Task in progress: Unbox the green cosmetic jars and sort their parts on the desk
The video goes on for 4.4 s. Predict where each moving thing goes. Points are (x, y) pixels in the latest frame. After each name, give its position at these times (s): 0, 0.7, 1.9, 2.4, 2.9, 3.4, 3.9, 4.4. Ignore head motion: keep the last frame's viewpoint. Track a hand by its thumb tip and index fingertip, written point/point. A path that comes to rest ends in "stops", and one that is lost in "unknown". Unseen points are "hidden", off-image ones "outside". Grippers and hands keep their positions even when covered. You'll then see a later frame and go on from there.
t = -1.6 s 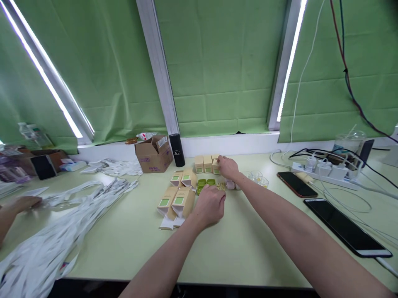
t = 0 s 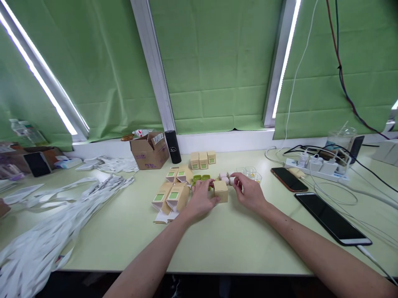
tan cardboard carton with green label: (221, 191) (221, 183) (223, 183) (222, 184) (222, 184) (220, 184) (218, 185) (220, 187)
left hand: (218, 198)/(214, 183) (218, 190)/(217, 177) (218, 191)/(220, 179) (220, 192)/(219, 181) (218, 191)/(218, 173) (217, 190)/(216, 172) (216, 191)/(218, 173) (219, 191)/(227, 178)
right hand: (236, 185)/(231, 178) (225, 183)/(224, 169) (233, 188)/(232, 172) (240, 177)/(242, 166) (242, 182)/(231, 174) (235, 183)/(227, 180) (228, 188)/(224, 182) (227, 184)/(227, 188)

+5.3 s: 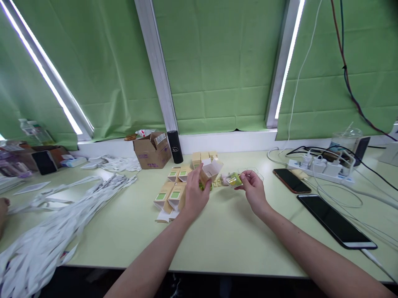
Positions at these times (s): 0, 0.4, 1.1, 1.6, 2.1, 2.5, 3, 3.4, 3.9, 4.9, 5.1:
tan cardboard carton with green label: (208, 173) (206, 172) (211, 174) (220, 179) (225, 175) stops
green jar shell: (237, 180) (228, 192) stops
clear plastic jar cover: (229, 179) (228, 198) stops
left hand: (209, 180)/(203, 165) (200, 172)/(199, 168) (206, 176)/(207, 171) (212, 177)/(213, 170) (223, 188)/(219, 171) (222, 188)/(219, 171) (221, 188)/(218, 172) (220, 190)/(218, 173) (219, 195)/(219, 172) (219, 193)/(219, 172) (221, 189)/(219, 174)
right hand: (240, 173)/(241, 177) (231, 184)/(232, 189) (227, 185)/(225, 183) (225, 184)/(224, 182) (230, 178)/(228, 178) (228, 179)/(227, 177) (225, 183)/(226, 177) (224, 185)/(225, 179) (226, 182)/(226, 179) (229, 180)/(227, 179) (229, 180)/(227, 178)

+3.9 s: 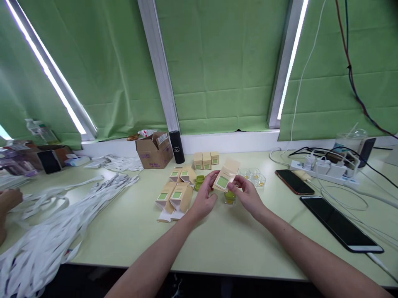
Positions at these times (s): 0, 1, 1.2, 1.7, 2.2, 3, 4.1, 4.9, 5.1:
tan cardboard carton with green label: (226, 177) (227, 176) (226, 176) (227, 178) (229, 179) (230, 182) (226, 184) (209, 165) (227, 148)
left hand: (221, 195)/(220, 172) (220, 193)/(221, 172) (223, 190)/(221, 174) (217, 188)/(222, 175) (226, 192)/(221, 174) (219, 181)/(221, 181) (210, 184)/(215, 185) (209, 174)/(206, 172) (208, 174)/(206, 172)
right hand: (228, 182)/(227, 180) (230, 181)/(229, 179) (231, 180)/(229, 179) (230, 180)/(227, 178) (231, 179)/(228, 178) (232, 179)/(230, 176) (239, 184)/(237, 175) (224, 172)/(222, 172) (234, 156)/(236, 155)

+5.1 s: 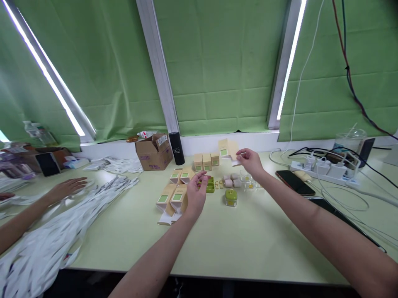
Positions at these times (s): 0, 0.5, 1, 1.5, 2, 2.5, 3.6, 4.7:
tan cardboard carton with green label: (228, 150) (243, 160) stops
green jar shell: (231, 195) (231, 195) (231, 195) (230, 195) (227, 186) (228, 184) (225, 186) (226, 191)
clear plastic jar cover: (231, 203) (231, 203) (231, 203) (230, 201) (226, 181) (227, 182) (225, 192) (230, 193)
left hand: (208, 176)/(207, 173) (210, 180)/(213, 179) (213, 184)/(215, 181) (215, 197)/(221, 185) (220, 192)/(220, 181) (222, 190)/(221, 180) (225, 193)/(219, 181) (223, 190)/(223, 188)
right hand: (235, 157)/(236, 156) (248, 163)/(250, 162) (258, 157)/(256, 154) (235, 203)/(231, 188) (228, 188)/(225, 184) (234, 187)/(227, 178) (227, 198)/(226, 182) (226, 200)/(224, 187)

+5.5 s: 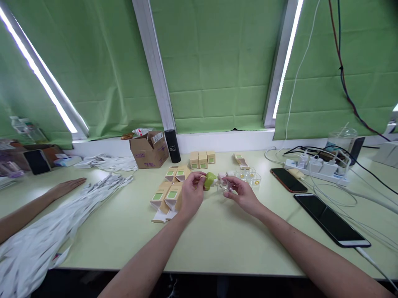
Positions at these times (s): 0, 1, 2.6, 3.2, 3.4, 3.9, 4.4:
green jar shell: (210, 179) (208, 177) (207, 177) (206, 180) (210, 183) (215, 184) (216, 185)
clear plastic jar cover: (224, 184) (258, 185) stops
left hand: (206, 177)/(205, 180) (204, 174)/(202, 178) (205, 174)/(203, 178) (207, 178)/(203, 182) (210, 182)/(207, 185) (212, 180)/(212, 180) (215, 182)/(216, 179)
right hand: (223, 193)/(222, 180) (265, 189)/(259, 181) (265, 188)/(260, 173) (218, 188)/(210, 171) (218, 189)/(211, 177) (215, 189)/(216, 181) (218, 189)/(217, 177)

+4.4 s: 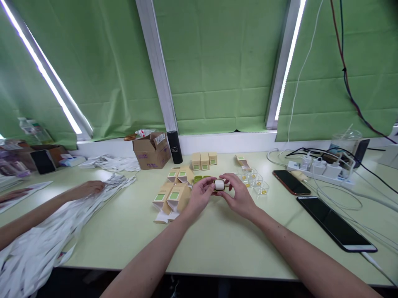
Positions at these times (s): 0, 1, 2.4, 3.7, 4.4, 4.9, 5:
green jar shell: (218, 186) (215, 184) (214, 180) (209, 178) stops
white inner jar pot: (220, 185) (221, 185) (229, 175) (235, 184) stops
left hand: (217, 183)/(218, 181) (218, 188)/(220, 180) (214, 183)/(211, 174) (209, 180)/(206, 172) stops
right hand: (220, 191)/(219, 178) (222, 189)/(215, 179) (234, 173)/(228, 174) (243, 189)/(235, 183) (244, 190)/(235, 187) (242, 187)/(234, 182) (242, 185)/(234, 180)

